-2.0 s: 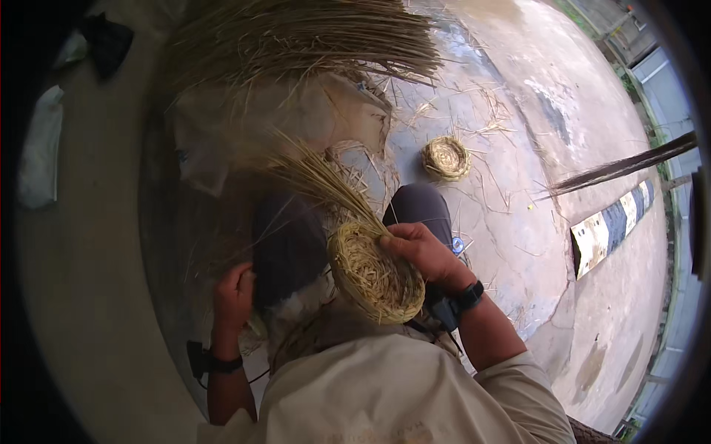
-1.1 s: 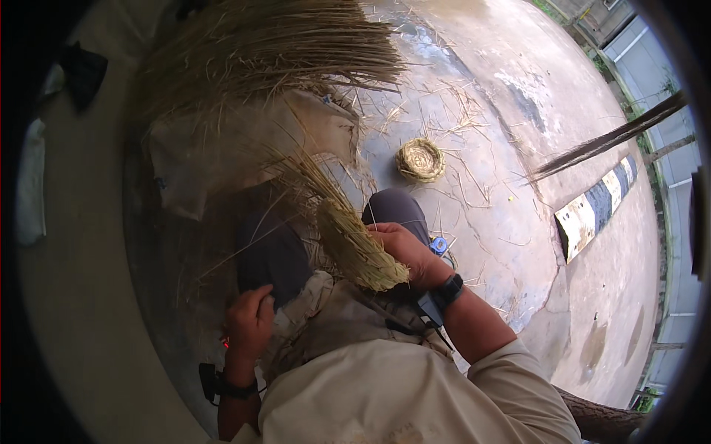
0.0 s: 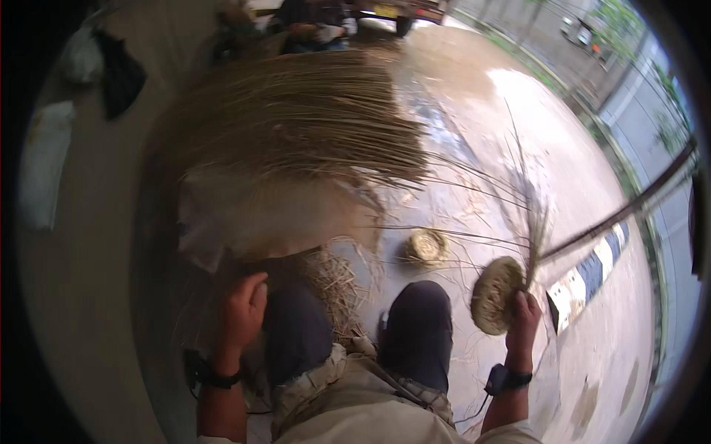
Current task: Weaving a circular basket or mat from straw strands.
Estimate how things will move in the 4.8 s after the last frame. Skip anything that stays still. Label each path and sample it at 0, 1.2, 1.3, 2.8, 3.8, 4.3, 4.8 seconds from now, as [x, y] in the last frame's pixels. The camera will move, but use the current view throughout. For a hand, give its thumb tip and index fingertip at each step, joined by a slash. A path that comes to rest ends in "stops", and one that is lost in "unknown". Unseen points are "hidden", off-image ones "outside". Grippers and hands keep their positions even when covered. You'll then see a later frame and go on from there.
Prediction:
partly woven straw basket: [498, 295] [451, 326] [452, 326] [510, 312] [459, 322] [427, 330] [370, 373]
small bunch of straw strands: hidden hidden hidden [340, 180] [349, 249] [316, 341] [305, 377]
left hand: [259, 288]/[260, 276] [322, 182]/[333, 166] [322, 182]/[333, 167] [342, 185]/[346, 169] [356, 241]/[364, 237] [328, 338]/[328, 339] [330, 375]/[324, 370]
right hand: [518, 292]/[509, 290] [480, 311]/[471, 311] [480, 312]/[471, 310] [536, 314]/[525, 303] [495, 313]/[485, 317] [452, 323]/[455, 311] [391, 359]/[394, 344]

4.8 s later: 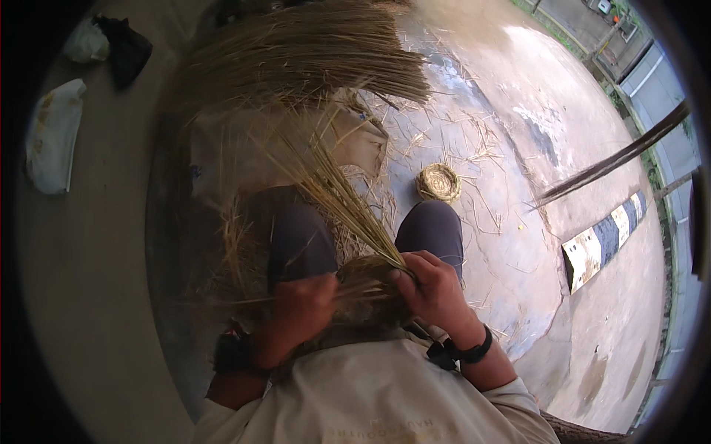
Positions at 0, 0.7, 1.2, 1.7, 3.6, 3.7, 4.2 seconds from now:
partly woven straw basket: [372, 291] [357, 304] [354, 304] [350, 302] [358, 304] [360, 308] [364, 303]
small bunch of straw strands: [306, 296] [288, 303] [286, 296] [266, 265] [274, 285] [265, 279] [280, 286]
long metal needle with thread: hidden [355, 254] [341, 257] [327, 260] [337, 276] [342, 274] [352, 274]
left hand: [332, 295]/[325, 289] [332, 302]/[324, 271] [330, 300]/[320, 269] [314, 271]/[303, 260] [328, 286]/[322, 279] [340, 283]/[331, 272] [342, 283]/[338, 274]
right hand: [395, 276]/[398, 260] [351, 267]/[351, 253] [347, 260]/[349, 253] [345, 253]/[357, 251] [354, 279]/[354, 269] [357, 278]/[358, 268] [365, 281]/[368, 270]

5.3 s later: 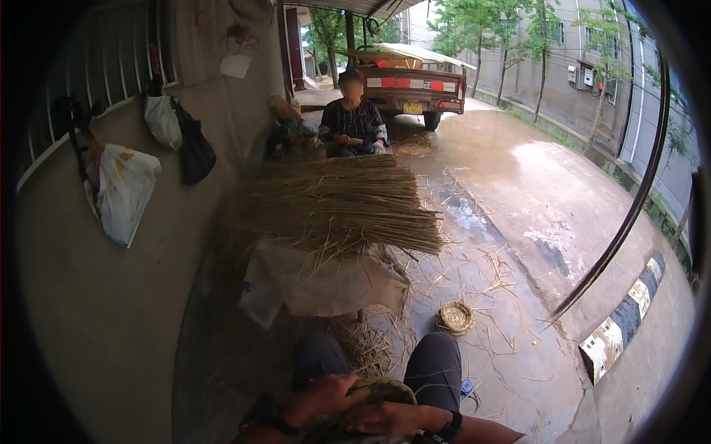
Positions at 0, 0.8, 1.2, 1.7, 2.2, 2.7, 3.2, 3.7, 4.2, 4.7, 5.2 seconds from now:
partly woven straw basket: [378, 400] [278, 333] [283, 344] [292, 348] [367, 377] [369, 377] [375, 376] [377, 377] [382, 395] [326, 383] [252, 377]
long metal needle with thread: hidden [436, 365] [430, 376] [415, 390] [359, 381] [353, 380] [351, 380] [336, 353] [355, 351] [359, 362] [364, 372]
left hand: [365, 391]/[359, 381] [250, 329]/[247, 330] [251, 341]/[246, 341] [261, 346]/[255, 347] [332, 370]/[328, 360] [336, 370]/[333, 360] [339, 377]/[335, 367] [339, 375]/[335, 360] [357, 388]/[359, 380] [303, 367]/[302, 362] [232, 358]/[229, 358]
right hand: [360, 432]/[341, 425] [441, 380]/[430, 376] [438, 392]/[430, 388] [427, 408]/[420, 399] [370, 403]/[368, 389] [369, 403]/[367, 392] [366, 403]/[365, 394] [357, 399]/[360, 394] [365, 361]/[366, 355] [481, 303]/[462, 297] [601, 295]/[601, 283]

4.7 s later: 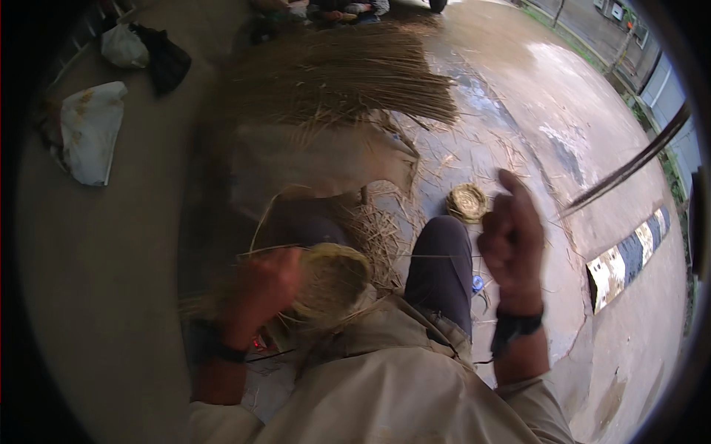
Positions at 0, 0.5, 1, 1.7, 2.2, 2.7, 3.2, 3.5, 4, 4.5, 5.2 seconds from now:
partly woven straw basket: [325, 284] [241, 287] [320, 271] [313, 267] [184, 256] [290, 288] [373, 318] [378, 319] [382, 320] [387, 307] [332, 275]
long metal needle with thread: [364, 255] [370, 268] [376, 280] [382, 306] [397, 298] [411, 289] [423, 282] [423, 211] [376, 296] [317, 387] hidden
left hand: [297, 266]/[295, 259] [217, 269]/[213, 269] [283, 253]/[277, 243] [276, 252]/[275, 242] [159, 248]/[158, 248] [256, 268]/[257, 249] [347, 292]/[364, 267] [354, 294]/[367, 273] [348, 301]/[350, 285] [351, 295]/[353, 271] [299, 263]/[293, 262]
right hand: [521, 187]/[497, 174] [625, 222]/[625, 209] [405, 295]/[405, 290] [401, 299]/[417, 302] [590, 236]/[589, 238] [547, 226]/[541, 212] [437, 291]/[425, 284] [423, 231]/[406, 248] [406, 290]/[417, 290] [340, 354]/[320, 345] [550, 240]/[546, 228]

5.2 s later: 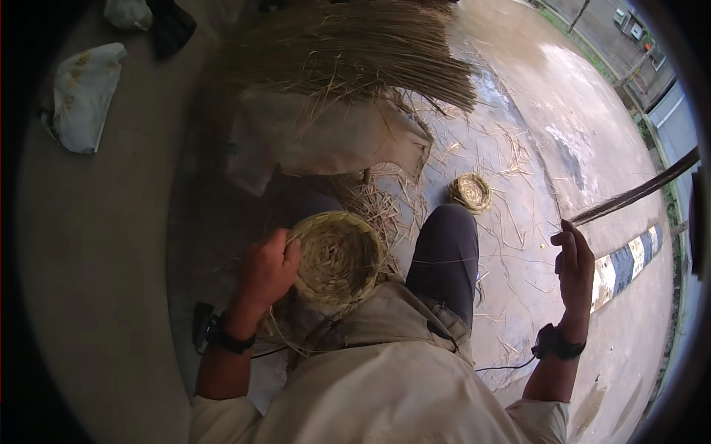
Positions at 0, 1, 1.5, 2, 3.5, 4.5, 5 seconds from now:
partly woven straw basket: [333, 259] [376, 266] [354, 262] [379, 299] [290, 262] [308, 286] [311, 294]
long metal needle with thread: hidden [354, 269] [335, 269] [351, 226] [417, 285] [417, 263] [414, 257]
left hand: [298, 244]/[292, 242] [334, 260]/[326, 253] [316, 258]/[312, 245] [345, 285]/[348, 275] [250, 237]/[246, 227] [274, 258]/[273, 246] [270, 270]/[269, 251]
right hand: [558, 239]/[554, 227] [372, 295]/[366, 282] [361, 304]/[358, 294] [366, 262]/[372, 254] [451, 292]/[445, 285] [413, 258]/[427, 279] [414, 254]/[431, 268]

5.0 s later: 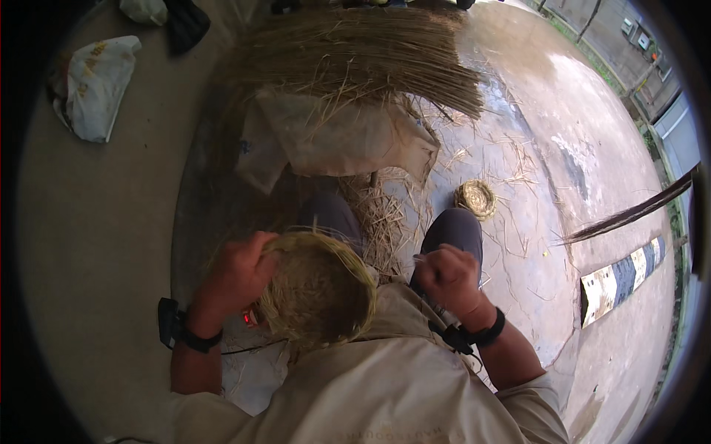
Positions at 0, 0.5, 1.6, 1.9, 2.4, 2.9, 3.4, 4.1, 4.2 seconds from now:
partly woven straw basket: [318, 289] [278, 282] [353, 301] [363, 303] [366, 304] [372, 304] [374, 306] [370, 288] [367, 287]
long metal needle with thread: [420, 256] [404, 315] [409, 284] [409, 278] [373, 245] [441, 188] [456, 222] [350, 344] [350, 344]
left hand: [279, 263]/[279, 244] [247, 256]/[242, 255] [316, 270]/[327, 248] [334, 273]/[355, 252] [338, 274]/[358, 256] [344, 279]/[360, 258] [338, 282]/[342, 266] [339, 274]/[335, 261] [337, 273]/[332, 263]
right hand: [419, 254]/[436, 268] [430, 290]/[445, 296] [412, 266]/[401, 228] [421, 280]/[407, 270] [388, 254]/[378, 261] [439, 201]/[419, 220] [443, 225]/[431, 244] [361, 341]/[345, 330] [371, 334]/[354, 321]

